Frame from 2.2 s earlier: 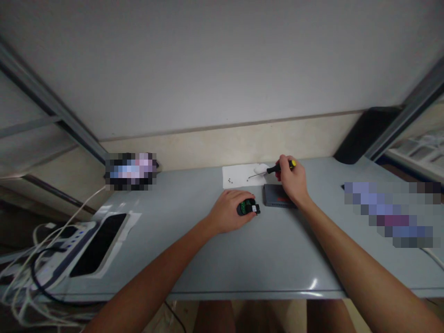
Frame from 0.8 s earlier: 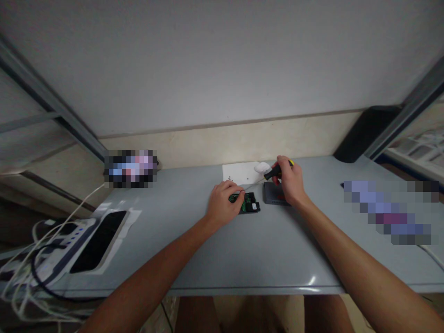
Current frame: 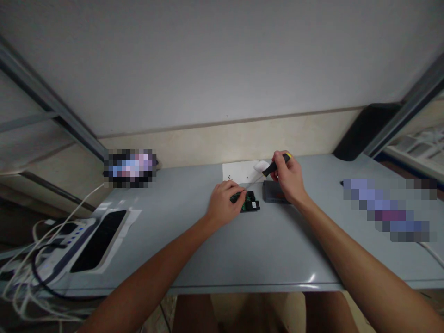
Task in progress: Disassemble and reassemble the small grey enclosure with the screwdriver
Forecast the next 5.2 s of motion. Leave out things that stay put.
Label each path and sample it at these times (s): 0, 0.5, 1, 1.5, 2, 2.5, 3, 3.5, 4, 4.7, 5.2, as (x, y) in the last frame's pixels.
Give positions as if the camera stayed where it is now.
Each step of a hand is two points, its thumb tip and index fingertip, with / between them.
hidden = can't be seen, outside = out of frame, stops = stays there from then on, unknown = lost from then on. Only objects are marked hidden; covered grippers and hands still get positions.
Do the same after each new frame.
black and yellow screwdriver: (270, 169) (270, 171) (269, 174) (265, 175) (262, 178) (261, 176) (260, 177) (264, 176) (263, 176) (261, 179) (263, 175)
left hand: (245, 191)/(246, 193) (247, 195)/(249, 190) (253, 207)/(255, 194) (253, 207)/(254, 193) (253, 207)/(253, 192) (254, 207)/(254, 191) (253, 206)/(249, 199) (254, 208)/(248, 204) stops
right hand: (274, 150)/(274, 163) (271, 152)/(271, 161) (264, 158)/(266, 167) (258, 163)/(261, 170) (250, 172)/(256, 178) (248, 171)/(251, 173) (267, 158)/(262, 164) (270, 156)/(262, 163) (272, 153)/(261, 162) (266, 162)/(267, 167) (270, 157)/(263, 162)

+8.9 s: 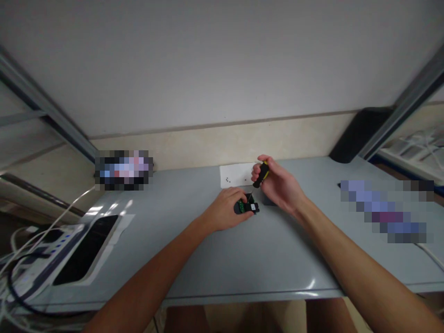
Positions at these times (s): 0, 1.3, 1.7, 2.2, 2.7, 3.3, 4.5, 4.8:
black and yellow screwdriver: (260, 178) (263, 176) (266, 178) (271, 171) (269, 167) (261, 169) (262, 172) (259, 174)
left hand: (252, 214)/(246, 207) (252, 215)/(247, 206) (252, 215)/(247, 207) (254, 212)/(255, 205) (249, 204)/(250, 202) (234, 189)/(234, 188) (229, 187)/(235, 186) (225, 191)/(233, 195)
right hand: (267, 158)/(261, 163) (270, 155)/(261, 163) (266, 158)/(265, 169) (277, 154)/(273, 163) (275, 157)/(272, 162) (271, 156)/(265, 162) (267, 157)/(264, 164) (263, 160)/(260, 167)

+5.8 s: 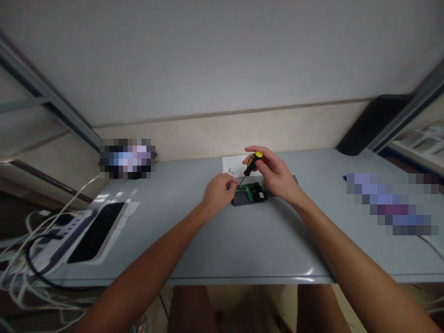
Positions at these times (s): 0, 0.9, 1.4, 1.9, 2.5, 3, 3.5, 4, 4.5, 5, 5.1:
black and yellow screwdriver: (250, 166) (242, 162) (243, 167) (246, 167) (246, 168) (248, 167) (249, 162) (252, 163) (253, 167) stops
right hand: (255, 159)/(245, 151) (239, 155)/(236, 154) (238, 164)/(244, 156) (249, 145)/(244, 153) (248, 149)/(248, 156) (249, 151)/(250, 157) (256, 140)/(248, 144) (262, 135)/(250, 144) (256, 140)/(257, 155) (250, 150)/(258, 155) (250, 147)/(256, 157)

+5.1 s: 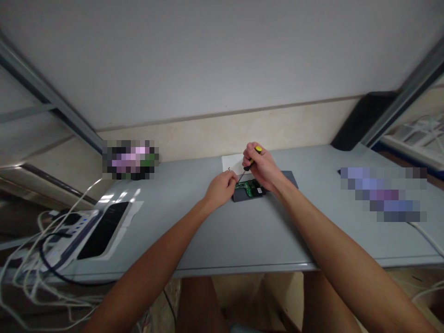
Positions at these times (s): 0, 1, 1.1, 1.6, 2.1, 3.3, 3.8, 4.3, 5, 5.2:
black and yellow screwdriver: (250, 163) (249, 158) (247, 159) (253, 161) (254, 161) (273, 149) (282, 158) (291, 168) (263, 174) (265, 175)
grey enclosure cover: (283, 180) (283, 180) (283, 180) (283, 180) (283, 180) (283, 180) (280, 181) (284, 178) (260, 187) (262, 187)
left hand: (233, 180)/(238, 183) (233, 180)/(237, 185) (233, 180)/(237, 185) (233, 180)/(237, 184) (233, 180)/(238, 184) (233, 180)/(239, 185) (247, 200)/(249, 181) (240, 204)/(247, 179) (245, 202)/(246, 176) (244, 202)/(246, 175)
right hand: (246, 143)/(253, 153) (259, 132)/(246, 142) (252, 138)/(246, 143) (260, 133)/(253, 150) (256, 136)/(254, 152) (272, 127)/(268, 138) (270, 182)/(263, 160) (283, 184)/(271, 167) (262, 200)/(247, 178) (265, 200)/(250, 180)

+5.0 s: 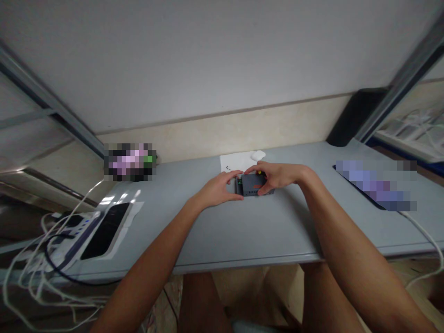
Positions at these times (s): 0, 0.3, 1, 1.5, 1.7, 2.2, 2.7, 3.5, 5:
black and yellow screwdriver: (259, 172) (262, 172) (263, 172) (263, 171) (263, 170) (264, 172) (256, 173) (262, 147) (264, 148)
grey enclosure cover: (257, 184) (258, 184) (260, 183) (257, 183) (257, 182) (258, 183) (251, 182) (246, 176) (246, 173)
left hand: (243, 200)/(244, 174) (242, 199)/(243, 173) (244, 199)/(244, 174) (243, 199)/(244, 171) (244, 200)/(244, 171) (244, 199)/(243, 172) (244, 201)/(244, 171) (237, 179)/(230, 191) (242, 190)/(238, 172)
right hand: (259, 197)/(245, 177) (262, 196)/(248, 178) (263, 195)/(249, 177) (259, 188)/(249, 178) (259, 188)/(249, 177) (262, 192)/(253, 180) (254, 195)/(244, 180) (262, 139)/(267, 136) (262, 138)/(270, 136)

